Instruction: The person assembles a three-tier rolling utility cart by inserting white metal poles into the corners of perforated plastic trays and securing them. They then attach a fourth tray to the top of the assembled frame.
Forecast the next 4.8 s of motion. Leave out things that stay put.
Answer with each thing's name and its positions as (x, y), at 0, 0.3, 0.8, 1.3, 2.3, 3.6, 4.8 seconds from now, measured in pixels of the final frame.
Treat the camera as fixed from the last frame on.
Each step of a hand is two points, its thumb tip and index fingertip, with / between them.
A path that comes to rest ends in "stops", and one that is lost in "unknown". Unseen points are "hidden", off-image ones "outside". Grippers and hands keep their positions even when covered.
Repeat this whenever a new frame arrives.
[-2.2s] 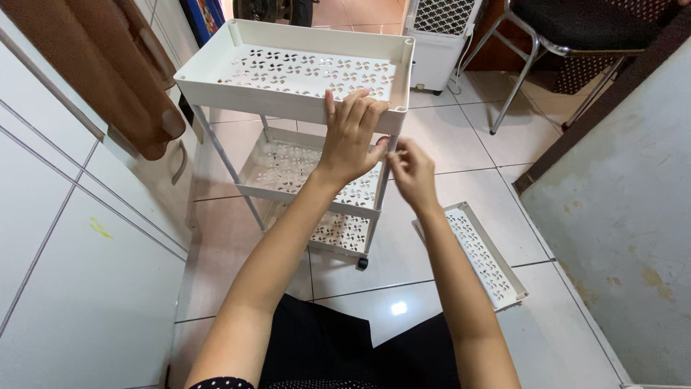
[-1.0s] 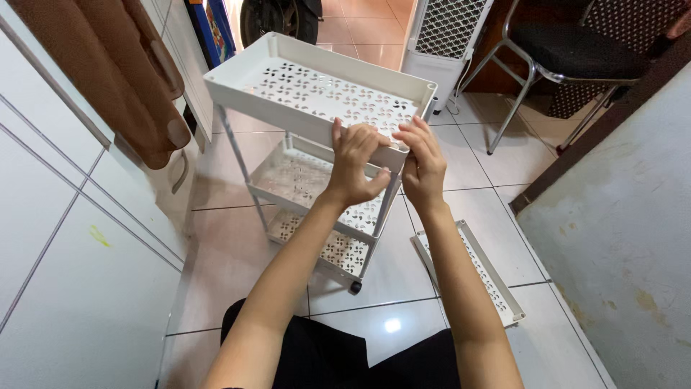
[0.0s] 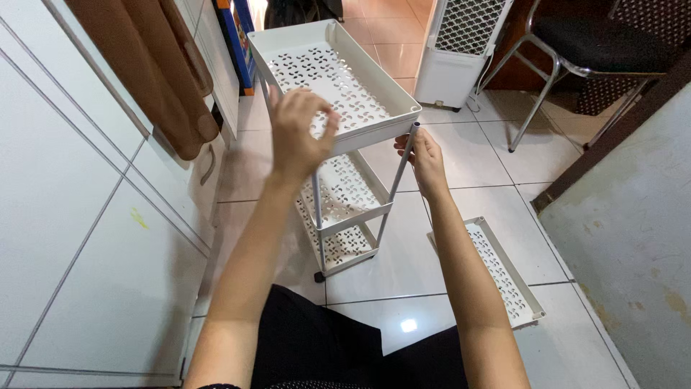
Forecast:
white three-tier rolling cart: (333, 146) (326, 147) (328, 148) (329, 147) (333, 147) (323, 142) (314, 139)
white metal pole: (404, 162) (396, 166) (389, 173) (391, 174) (392, 177) (372, 172) (372, 172)
left hand: (335, 114)/(328, 116) (403, 171)/(395, 169) (383, 137)/(391, 148) (380, 137)/(388, 149) (383, 151)/(390, 154) (285, 145)/(274, 137) (326, 163)/(305, 149)
right hand: (420, 130)/(402, 136) (412, 134)/(399, 146) (404, 139)/(389, 146) (404, 143)/(388, 145) (404, 145)/(391, 146) (297, 154)/(281, 108) (362, 114)/(358, 81)

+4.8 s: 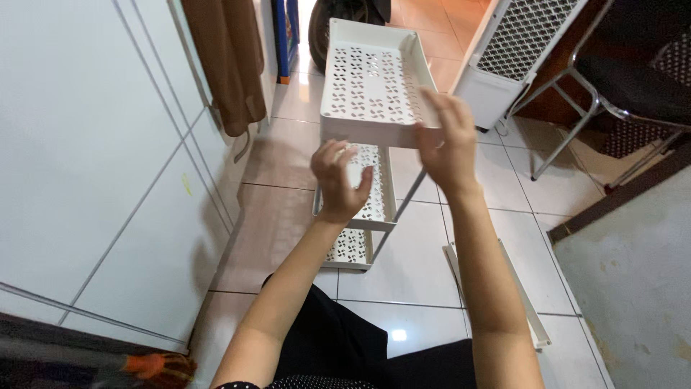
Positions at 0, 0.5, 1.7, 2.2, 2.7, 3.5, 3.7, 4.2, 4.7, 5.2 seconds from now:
white three-tier rolling cart: (367, 140) (369, 141) (373, 140) (369, 141) (370, 137) (371, 132) (377, 132) (394, 128) (392, 142) (392, 133)
white metal pole: (416, 186) (413, 185) (414, 183) (410, 184) (420, 172) (420, 172) (420, 172) hidden hidden hidden
left hand: (370, 166)/(355, 148) (404, 137)/(429, 116) (406, 137)/(420, 119) (403, 146)/(418, 121) (303, 101)/(341, 108) (316, 113)/(339, 119) (339, 120)/(354, 117) (417, 141)/(431, 109) (376, 99)/(381, 77) (377, 109)/(373, 74)
right hand: (420, 125)/(426, 92) (425, 160)/(422, 150) (421, 152)/(421, 146) (415, 154)/(423, 147) (447, 116)/(424, 121) (439, 128)/(425, 131) (447, 123)/(436, 126) (422, 132)/(435, 108) (451, 140)/(450, 136) (498, 107)/(492, 100)

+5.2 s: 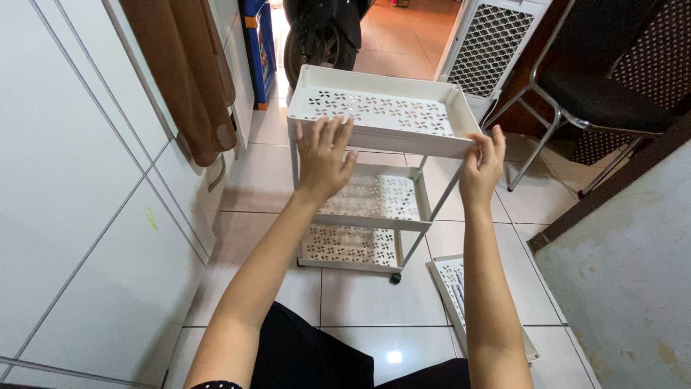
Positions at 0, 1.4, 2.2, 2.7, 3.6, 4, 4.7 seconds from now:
white three-tier rolling cart: (373, 173) (379, 188) (389, 174) (392, 175) (393, 179) (389, 191) (384, 184)
left hand: (356, 151)/(351, 118) (382, 182)/(395, 156) (355, 150)/(372, 152) (359, 151)/(373, 153) (353, 151)/(366, 158) (371, 170)/(361, 169) (377, 268)/(346, 230)
right hand: (474, 145)/(468, 138) (412, 186)/(412, 184) (442, 171)/(436, 166) (442, 174)/(437, 173) (367, 159)/(367, 152) (389, 188)/(387, 164) (411, 253)/(404, 248)

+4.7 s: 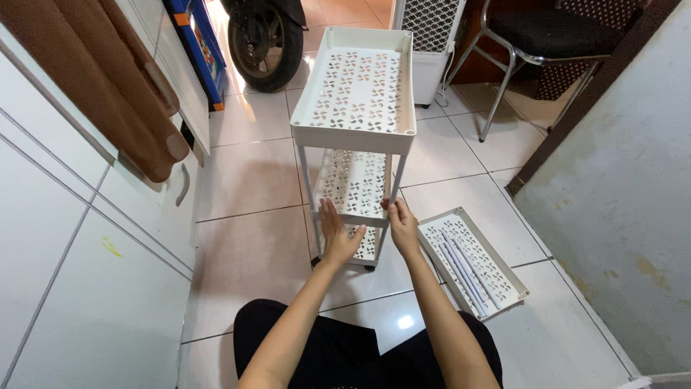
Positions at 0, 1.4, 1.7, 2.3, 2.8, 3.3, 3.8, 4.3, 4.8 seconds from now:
white three-tier rolling cart: (352, 146) (367, 186) (372, 195) stops
white perforated plastic tray: (471, 264) (471, 264) (471, 264) (471, 264) (471, 264) (465, 290) (470, 279) (481, 266) (492, 251)
left hand: (364, 226)/(325, 199) (347, 240)/(342, 238) (361, 252)/(336, 233) (428, 290)/(414, 262) (439, 288)/(425, 269) (451, 301)/(430, 287) (451, 292)/(431, 274) (457, 304)/(444, 287) (459, 296)/(445, 278)
right hand: (392, 204)/(385, 201) (426, 265)/(426, 249) (453, 290)/(455, 273) (495, 319)/(496, 303) (497, 304)/(499, 291) (511, 313)/(514, 310) (518, 312)/(518, 313) (522, 309)/(521, 312) (526, 311)/(526, 316)

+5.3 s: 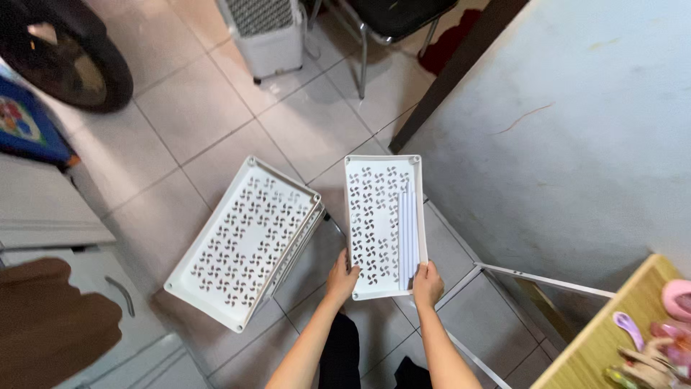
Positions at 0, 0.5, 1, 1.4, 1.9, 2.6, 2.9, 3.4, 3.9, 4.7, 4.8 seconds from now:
white perforated plastic tray: (385, 226) (392, 243) (457, 280) (590, 327) outside outside outside outside outside outside outside
left hand: (357, 266)/(345, 247) (360, 246)/(354, 233) (415, 271)/(411, 254) (545, 327)/(538, 296) outside outside outside outside outside outside outside
right hand: (424, 262)/(422, 268) (461, 288)/(457, 291) (557, 353)/(553, 340) outside outside outside outside outside outside outside outside

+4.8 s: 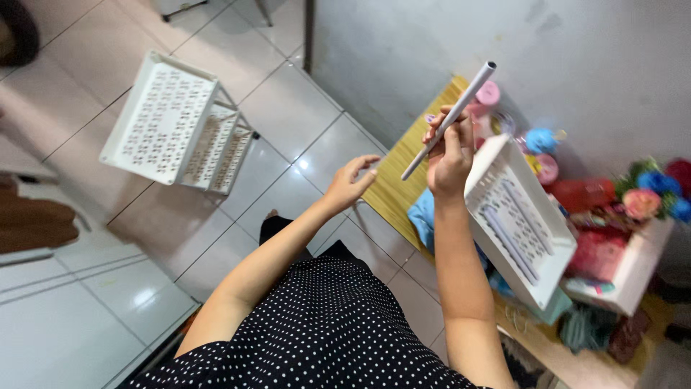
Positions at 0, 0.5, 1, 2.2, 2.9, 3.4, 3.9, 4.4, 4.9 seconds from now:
white three-tier rolling cart: (180, 130) (180, 130) (180, 130) (208, 122) (214, 130) (212, 126) (212, 126) (212, 126) (208, 121)
white metal pole: (448, 121) (287, 95) (250, 96) (299, 106) (276, 67) (261, 53) (250, 46) (253, 53) (248, 53)
left hand: (375, 173)/(377, 157) (252, 147)/(256, 149) (200, 142)/(195, 137) (204, 142)/(200, 143) (229, 130)/(214, 106) (236, 134)/(222, 104) (234, 133)/(220, 103) (236, 136)/(224, 109) (231, 135)/(223, 115)
right hand: (449, 122)/(446, 111) (281, 94)/(279, 87) (233, 112)/(232, 113) (287, 102)/(284, 103) (261, 63)/(264, 64) (246, 54)/(250, 56) (238, 53)/(243, 53) (245, 65)/(251, 58) (257, 108)/(263, 99)

